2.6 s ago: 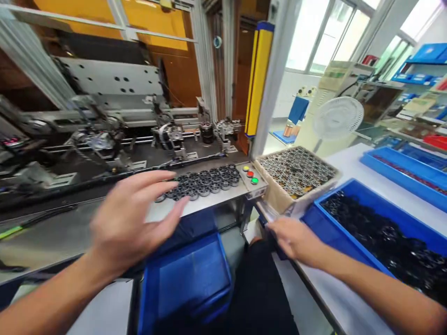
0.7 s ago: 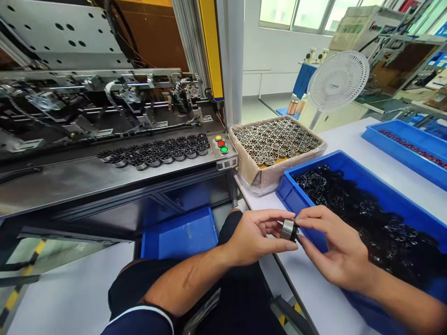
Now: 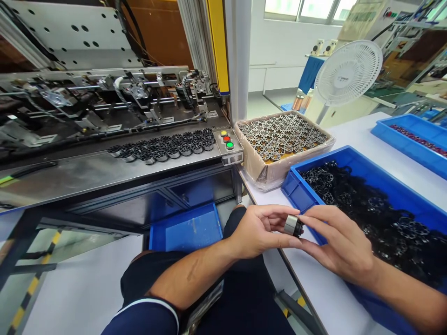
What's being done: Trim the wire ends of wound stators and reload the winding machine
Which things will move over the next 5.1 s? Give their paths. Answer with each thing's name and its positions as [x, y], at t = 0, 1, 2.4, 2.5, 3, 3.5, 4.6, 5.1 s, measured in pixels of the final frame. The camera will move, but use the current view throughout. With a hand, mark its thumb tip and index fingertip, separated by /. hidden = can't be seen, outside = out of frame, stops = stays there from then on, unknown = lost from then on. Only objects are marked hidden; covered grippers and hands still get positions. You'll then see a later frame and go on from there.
silver stator core: [291, 225] [289, 226] [277, 209] [273, 209] [273, 217] [284, 223] [285, 223] [198, 184]
black plastic end cap: [298, 228] [296, 229] [272, 209] [268, 209] [268, 216] [278, 222] hidden hidden
left hand: [302, 252]/[299, 216] [300, 254]/[298, 217] [292, 227]/[287, 200] [289, 224]/[285, 199] [290, 237]/[286, 207] [301, 251]/[297, 216] [297, 241]/[299, 207] [200, 193]/[201, 180]
right hand: [300, 235]/[298, 218] [301, 236]/[294, 220] [327, 186]/[323, 181] [322, 191]/[319, 186] [325, 197]/[322, 189] [303, 235]/[297, 220] [296, 232]/[290, 210] unknown

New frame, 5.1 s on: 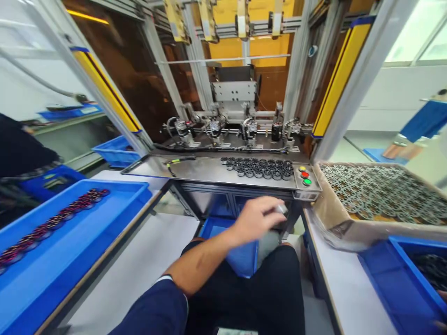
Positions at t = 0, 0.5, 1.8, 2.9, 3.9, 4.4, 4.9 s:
silver stator core: [281, 209] [219, 161] stops
silver stator core: hidden hidden [379, 225] [407, 323] [401, 300] [375, 296] [400, 323]
black plastic end cap: hidden hidden outside outside [388, 306] [361, 289] [386, 314]
left hand: [280, 218]/[283, 207] [225, 166]/[223, 160] [390, 245]/[378, 238] outside/[420, 318] [399, 309]/[401, 295] outside/[397, 292] outside/[421, 321]

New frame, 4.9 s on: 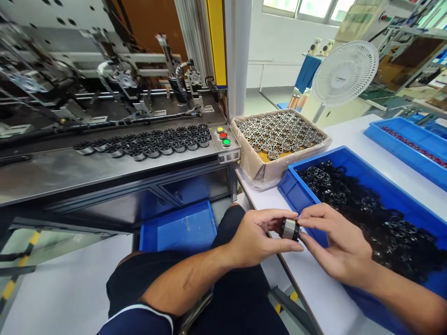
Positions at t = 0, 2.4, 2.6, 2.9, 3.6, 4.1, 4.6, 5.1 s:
silver stator core: [288, 229] hidden hidden [99, 156] stops
silver stator core: hidden hidden hidden hidden [282, 208] [287, 231] [285, 229] [283, 215]
black plastic end cap: hidden hidden hidden hidden [308, 217] [295, 233] [291, 234] [284, 221]
left hand: [306, 258]/[300, 218] [112, 151]/[111, 133] [198, 142]/[199, 128] [268, 150]/[263, 144] [296, 223]/[286, 189] [300, 260]/[296, 215] [294, 258]/[291, 218] [285, 217]/[288, 205]

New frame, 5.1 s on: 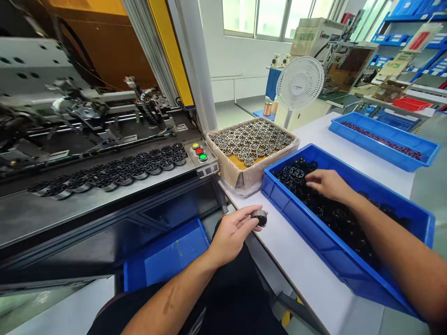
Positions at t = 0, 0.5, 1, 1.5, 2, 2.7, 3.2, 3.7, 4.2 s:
silver stator core: [260, 217] [246, 222] [255, 228] [262, 231] [259, 232] [256, 229] [262, 221] [266, 216] [265, 227]
black plastic end cap: [261, 222] [240, 223] [249, 229] [256, 231] [253, 232] hidden hidden hidden hidden
black plastic end cap: hidden hidden [271, 227] [267, 231] [265, 234] [263, 231] [267, 221] [269, 215] [266, 222]
left hand: [260, 218]/[265, 206] [261, 238]/[258, 209] [269, 254]/[265, 216] [276, 257]/[270, 220] [271, 258]/[268, 221] [263, 243]/[269, 211] [270, 228]/[270, 208] [265, 220]/[263, 207] [264, 236]/[266, 218]
right hand: [305, 181]/[302, 179] [304, 185]/[303, 186] [280, 217]/[272, 217] [275, 236]/[265, 226] [271, 238]/[260, 229] [265, 238]/[259, 211] [279, 206]/[278, 191] [273, 222]/[264, 207] [271, 232]/[261, 220]

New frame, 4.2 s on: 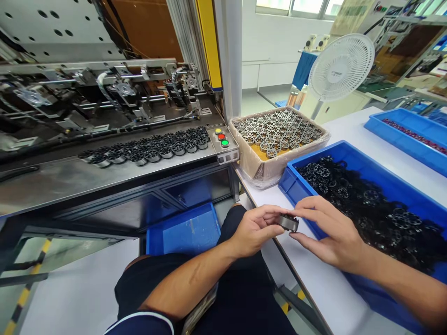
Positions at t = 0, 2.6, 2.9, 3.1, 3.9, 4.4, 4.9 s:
silver stator core: hidden hidden [264, 199] [274, 219] [280, 226] [281, 232] [277, 211]
black plastic end cap: hidden hidden [309, 188] [294, 219] [288, 229] [288, 234] [278, 217]
left hand: [286, 232]/[289, 214] [252, 138]/[253, 137] [269, 213]/[267, 183] [280, 240]/[284, 213] [294, 254]/[291, 216] [292, 262]/[291, 220] [277, 215]/[284, 199]

